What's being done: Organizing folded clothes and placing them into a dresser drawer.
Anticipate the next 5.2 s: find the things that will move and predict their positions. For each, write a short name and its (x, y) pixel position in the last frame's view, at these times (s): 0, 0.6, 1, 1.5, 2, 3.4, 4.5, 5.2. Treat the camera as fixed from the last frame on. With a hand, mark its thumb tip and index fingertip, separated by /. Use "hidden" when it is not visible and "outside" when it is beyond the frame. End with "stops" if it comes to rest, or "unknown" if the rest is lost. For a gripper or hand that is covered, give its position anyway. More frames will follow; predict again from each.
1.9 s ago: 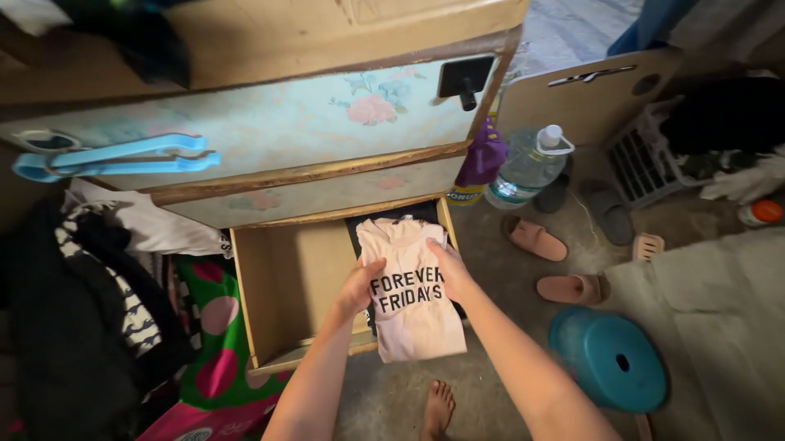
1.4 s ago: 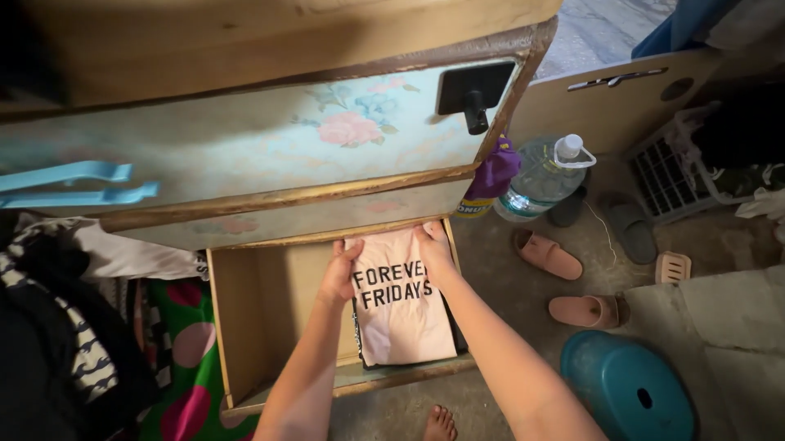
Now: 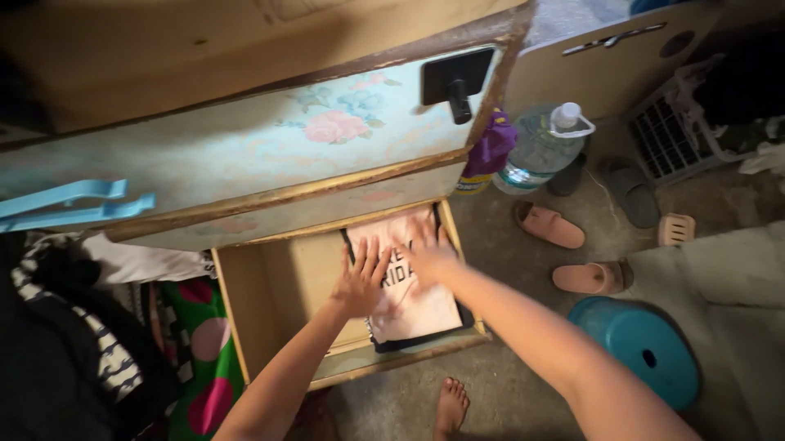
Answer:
pink FOREVER FRIDAYS shirt: (402, 277) (391, 257) stops
black folded garment: (43, 361) (43, 361) (43, 361) (43, 361) (6, 400) (107, 346) (104, 329) (84, 348)
left hand: (397, 303)/(385, 245) (384, 313)/(376, 274) (189, 367)/(187, 353) outside/(90, 419) outside outside/(30, 331) (74, 362)/(83, 350) (70, 421)/(94, 410)
right hand: (414, 300)/(395, 232) (402, 310)/(391, 282) (257, 353)/(242, 322) (147, 404)/(149, 374) (91, 423)/(125, 391) (94, 278)/(98, 282) (122, 323)/(112, 324) (147, 356)/(151, 356)

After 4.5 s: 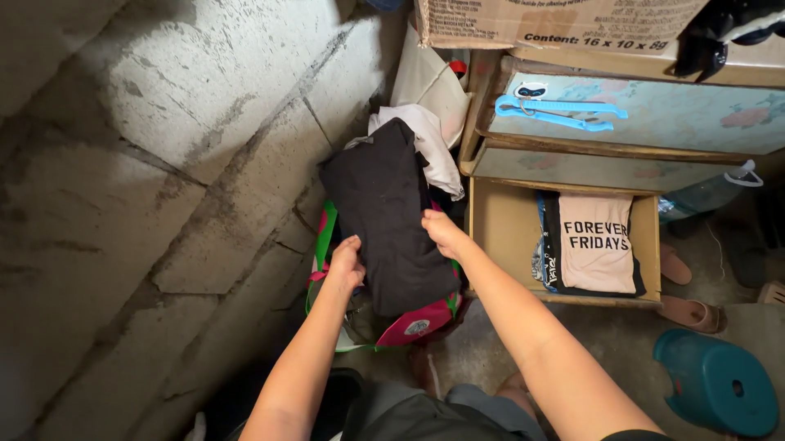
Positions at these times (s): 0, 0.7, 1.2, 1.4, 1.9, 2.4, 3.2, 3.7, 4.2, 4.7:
black folded garment: (386, 220) (384, 229) (385, 237) (387, 240) (388, 235) (392, 234) (400, 245) (396, 238) (398, 237) (391, 238)
left hand: (360, 236)/(364, 230) (364, 279)/(376, 277) (366, 303)/(365, 314) (358, 309)/(360, 315) (391, 317)/(386, 326) (385, 306)/(383, 312) (393, 330)/(385, 336) (365, 261)/(366, 263) (354, 207)/(351, 202) (376, 273)/(360, 279)
right hand: (418, 222)/(407, 219) (434, 253)/(428, 255) (443, 269)/(447, 272) (454, 267)/(458, 273) (451, 291)/(451, 292) (445, 289)/(454, 294) (459, 290)/(471, 293) (434, 245)/(440, 237) (403, 181)/(407, 176) (415, 298)/(403, 270)

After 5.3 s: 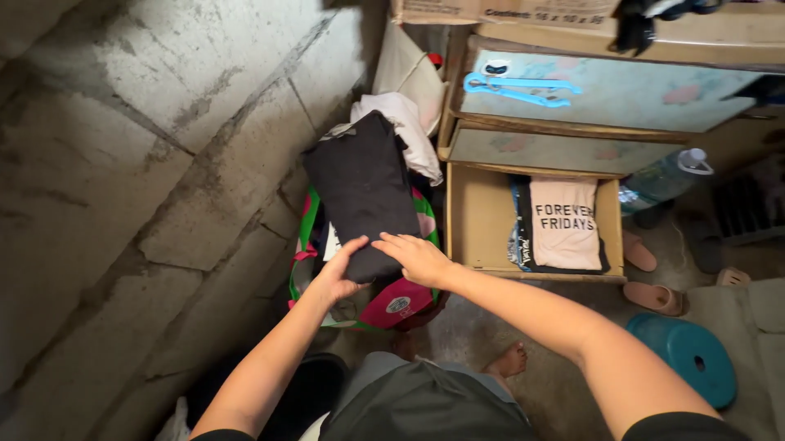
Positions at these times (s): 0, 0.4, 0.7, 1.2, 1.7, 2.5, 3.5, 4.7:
black folded garment: (365, 196) (377, 221) (451, 236) (552, 256) (578, 247) (585, 221) stops
black and white wave-patterned shirt: (340, 127) (340, 127) (340, 127) (340, 127) (340, 127) (340, 127) (355, 171) (360, 181)
left hand: (364, 239)/(373, 243) (365, 214)/(394, 221) (460, 231)/(485, 245) (590, 269)/(592, 259) (553, 214)/(555, 215) (373, 234)/(375, 196) (341, 177)/(349, 180) (357, 229)/(348, 230)
right hand: (407, 266)/(374, 241) (414, 272)/(396, 259) (536, 203)/(510, 215) (672, 285)/(670, 241) (614, 228)/(607, 211) (409, 224)/(400, 220) (369, 173)/(364, 168) (379, 242)/(374, 193)

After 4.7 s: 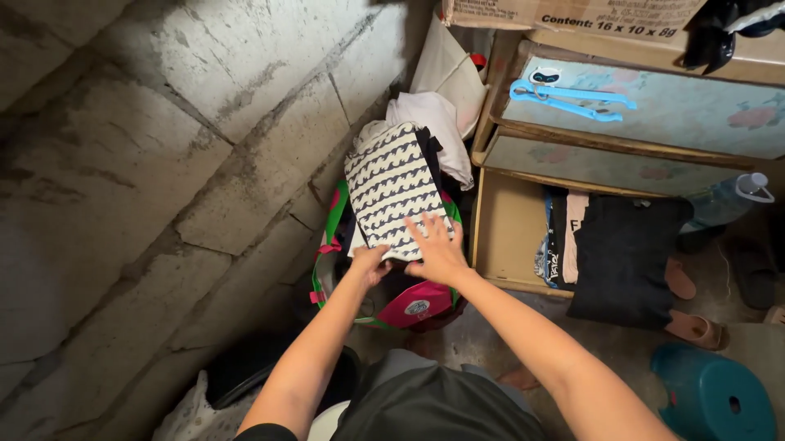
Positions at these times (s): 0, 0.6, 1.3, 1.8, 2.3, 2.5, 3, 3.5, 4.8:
black and white wave-patterned shirt: (395, 192) (437, 215) (635, 303) (634, 279) (566, 239) stops
white TAG CITY shirt: (433, 126) (433, 126) (433, 126) (433, 126) (433, 126) (433, 126) (422, 136) (432, 161) (598, 276)
left hand: (389, 242)/(378, 241) (414, 196)/(435, 199) (621, 295)/(632, 302) (595, 261)/(568, 240) (494, 203)/(493, 192) (442, 188)/(432, 180) (422, 145)/(380, 143) (435, 145)/(442, 150) (561, 243)/(551, 247)
right hand: (412, 262)/(412, 213) (469, 265)/(445, 248) (713, 306)/(667, 299) (637, 273)/(657, 236) (522, 215)/(511, 203) (489, 212)/(477, 204) (482, 168)/(473, 158) (452, 191)/(467, 140) (635, 266)/(652, 240)

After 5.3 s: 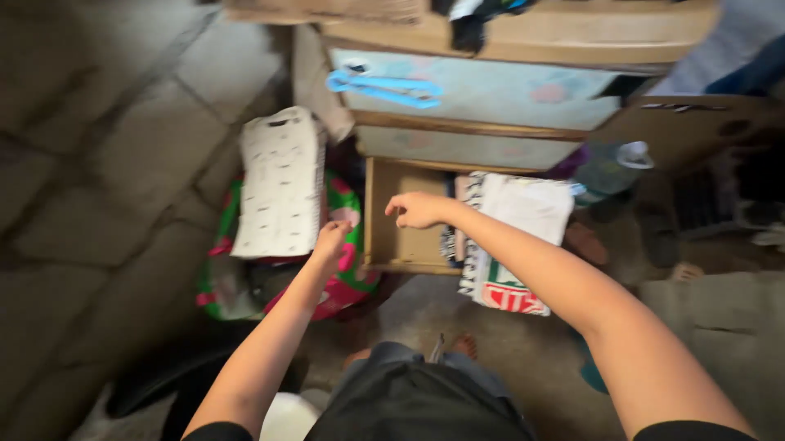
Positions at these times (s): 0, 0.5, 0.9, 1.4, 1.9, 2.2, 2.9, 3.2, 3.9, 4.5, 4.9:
white shirt with black lettering print: (278, 184) (278, 184) (259, 169) (256, 169) (254, 164) (249, 152) (254, 142) (253, 146) (252, 152) (268, 161) (261, 181)
navy folded garment: hidden hidden hidden hidden hidden (294, 220) (315, 216) (312, 213) (312, 206) hidden hidden
left hand: (348, 230)/(348, 225) (281, 248)/(293, 227) (258, 213)/(262, 206) (274, 243)/(279, 211) (276, 251)/(261, 206) (256, 218)/(254, 199) (241, 209)/(245, 196) (254, 217)/(250, 197) (262, 222)/(261, 193) (257, 232)/(263, 210) (248, 250)/(275, 222)
right hand: (399, 227)/(386, 215) (325, 229)/(317, 222) (322, 214)/(319, 221) (306, 218)/(299, 222) (296, 227)/(294, 219) (341, 214)/(340, 210) (321, 219)/(320, 222) (308, 222)/(313, 223) (293, 198)/(292, 205) (309, 188)/(316, 205) (280, 187)/(278, 190)

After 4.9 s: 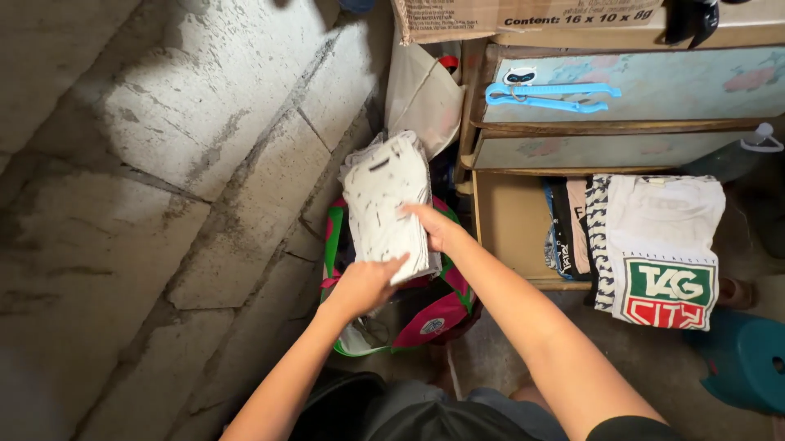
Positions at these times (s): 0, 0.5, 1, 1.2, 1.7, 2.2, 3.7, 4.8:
white shirt with black lettering print: (390, 208) (500, 259) (580, 267) (561, 246) (533, 236) (539, 233) (532, 210) (532, 210)
white shirt with small dot motifs: (353, 165) (353, 165) (353, 165) (353, 165) (353, 165) (353, 165) (413, 189) (408, 202)
left hand: (382, 282)/(404, 250) (441, 215)/(465, 221) (546, 230)/(534, 219) (531, 209)/(518, 193) (511, 225)/(518, 202) (536, 251)/(528, 218) (421, 244)/(429, 223) (430, 256)/(432, 243)
right hand: (399, 210)/(388, 212) (529, 243)/(498, 237) (615, 253)/(590, 258) (595, 230)/(575, 232) (551, 237)/(553, 220) (552, 270)/(549, 235) (449, 244)/(447, 232) (423, 222)/(417, 199)

